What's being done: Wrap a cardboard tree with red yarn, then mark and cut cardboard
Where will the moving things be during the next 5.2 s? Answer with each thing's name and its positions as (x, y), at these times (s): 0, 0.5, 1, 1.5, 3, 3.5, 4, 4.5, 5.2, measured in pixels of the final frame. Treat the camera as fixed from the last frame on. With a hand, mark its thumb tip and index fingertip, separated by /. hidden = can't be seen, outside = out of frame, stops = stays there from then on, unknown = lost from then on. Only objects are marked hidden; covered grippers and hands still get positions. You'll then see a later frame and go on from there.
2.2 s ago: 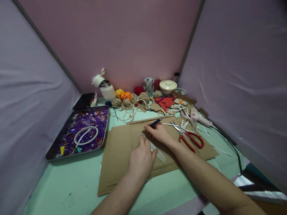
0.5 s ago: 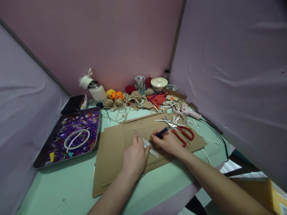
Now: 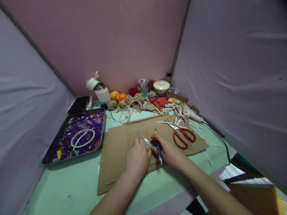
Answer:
dark blue pen: (159, 147) (157, 145) (151, 132) (154, 129) (154, 130) (154, 131) (154, 132) (156, 129) (158, 139)
clear plastic ruler: (147, 143) (147, 139) (147, 128) (150, 126) (148, 124) (148, 124) (148, 124) (150, 126) (144, 142)
small square cardboard piece: (139, 136) (139, 136) (139, 142) (138, 137) (135, 137) (135, 137) (136, 137) (139, 140) (139, 139)
left hand: (148, 148)/(143, 140) (133, 138)/(132, 130) (129, 140)/(129, 131) (127, 134)/(122, 125) (124, 134)/(120, 126) (124, 134)/(119, 127) (125, 134)/(121, 127) (129, 136)/(125, 131) (150, 153)/(156, 142)
right hand: (152, 148)/(150, 140) (155, 146)/(152, 137) (151, 132)/(148, 125) (153, 130)/(151, 121) (154, 129)/(151, 121) (155, 129)/(151, 121) (155, 130)/(152, 121) (153, 128)/(153, 119) (158, 139)/(150, 135)

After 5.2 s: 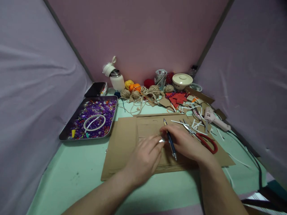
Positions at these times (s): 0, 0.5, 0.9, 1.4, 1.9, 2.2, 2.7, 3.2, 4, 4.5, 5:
dark blue pen: (170, 140) (167, 142) (165, 142) (167, 141) (166, 142) (165, 143) (166, 142) (165, 142) (165, 143) (166, 140) (170, 129)
clear plastic ruler: (154, 140) (150, 142) (148, 143) (149, 142) (148, 142) (147, 142) (151, 143) (152, 143) (149, 143) stops
left hand: (160, 154)/(169, 144) (159, 153)/(161, 145) (158, 154)/(160, 145) (158, 153)/(160, 146) (157, 151)/(158, 147) (155, 154)/(159, 147) (145, 142)/(150, 142) (148, 148)/(152, 148) (157, 159)/(156, 146) (160, 161)/(155, 145) (159, 162)/(154, 147)
right hand: (170, 139)/(161, 134) (166, 141)/(159, 139) (165, 142)/(157, 138) (167, 140)/(161, 137) (166, 141)/(160, 139) (166, 140)/(160, 139) (167, 141)/(160, 139) (167, 141)/(160, 139) (167, 141)/(159, 139) (163, 140)/(160, 135) (162, 129)/(160, 126)

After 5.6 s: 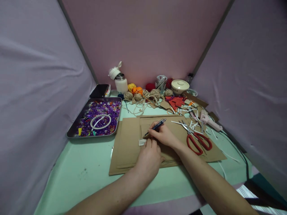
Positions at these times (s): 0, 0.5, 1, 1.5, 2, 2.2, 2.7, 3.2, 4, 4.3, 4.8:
dark blue pen: (155, 128) (156, 127) (154, 128) (154, 127) (158, 126) (164, 126) (174, 122) (167, 127) (166, 129) stops
clear plastic ruler: (148, 142) (149, 142) (150, 142) (150, 142) (151, 141) (151, 141) (153, 140) (155, 144) (153, 142) (149, 125) (141, 130)
left hand: (163, 157)/(156, 143) (163, 157)/(157, 142) (163, 158)/(157, 144) (163, 157)/(158, 142) (163, 157)/(159, 142) (162, 157)/(157, 141) (163, 156)/(158, 142) (161, 155)/(159, 150) (155, 147)/(156, 145) (142, 127)/(145, 125) (139, 125)/(142, 127)
right hand: (150, 131)/(151, 131) (151, 129)/(151, 130) (149, 131)/(150, 132) (149, 131)/(150, 132) (154, 131)/(154, 131) (161, 129)/(161, 130) (168, 123)/(168, 125) (162, 127)/(158, 124) (161, 130)/(157, 124) (160, 131)/(157, 124) (160, 143)/(157, 124)

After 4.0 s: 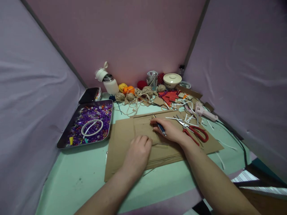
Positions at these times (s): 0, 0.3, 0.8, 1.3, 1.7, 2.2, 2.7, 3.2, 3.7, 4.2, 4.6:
dark blue pen: (160, 127) (160, 127) (159, 128) (169, 121) (159, 129) stops
clear plastic ruler: (147, 142) (140, 126) (132, 133) (136, 144) (137, 144) stops
small square cardboard piece: (145, 133) (144, 134) (147, 135) (151, 135) stops
left hand: (149, 147)/(151, 144) (132, 129)/(136, 127) (130, 127)/(133, 129) (137, 137)/(139, 126) (139, 137)/(139, 124) (140, 137)/(141, 126) (141, 135)/(142, 127) stops
right hand: (154, 129)/(151, 123) (154, 130)/(151, 123) (155, 142)/(150, 123) (163, 132)/(159, 117) (155, 143)/(149, 124) stops

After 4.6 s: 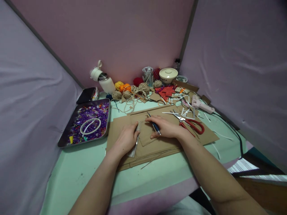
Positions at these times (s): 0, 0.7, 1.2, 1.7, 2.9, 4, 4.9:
dark blue pen: (154, 125) (154, 125) (172, 108) (159, 117) (154, 119) stops
right hand: (151, 138)/(145, 121) (151, 139)/(145, 121) (166, 103)/(162, 101) (152, 115)/(148, 114) (148, 119)/(148, 121) stops

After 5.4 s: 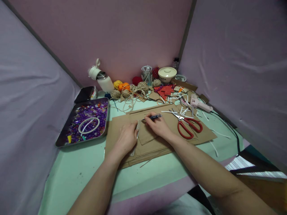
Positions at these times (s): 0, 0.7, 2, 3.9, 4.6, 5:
dark blue pen: (152, 118) (151, 118) (150, 124) (160, 117) (162, 116) (161, 119)
clear plastic ruler: (135, 139) (135, 139) (135, 139) (125, 133) stops
left hand: (137, 129)/(137, 122) (137, 129)/(137, 122) (137, 129)/(138, 122) (127, 121)/(125, 114) stops
right hand: (146, 117)/(146, 120) (146, 117)/(146, 120) (145, 125)/(145, 129) (152, 112)/(151, 113) (155, 110)/(154, 112) (152, 113)/(152, 115)

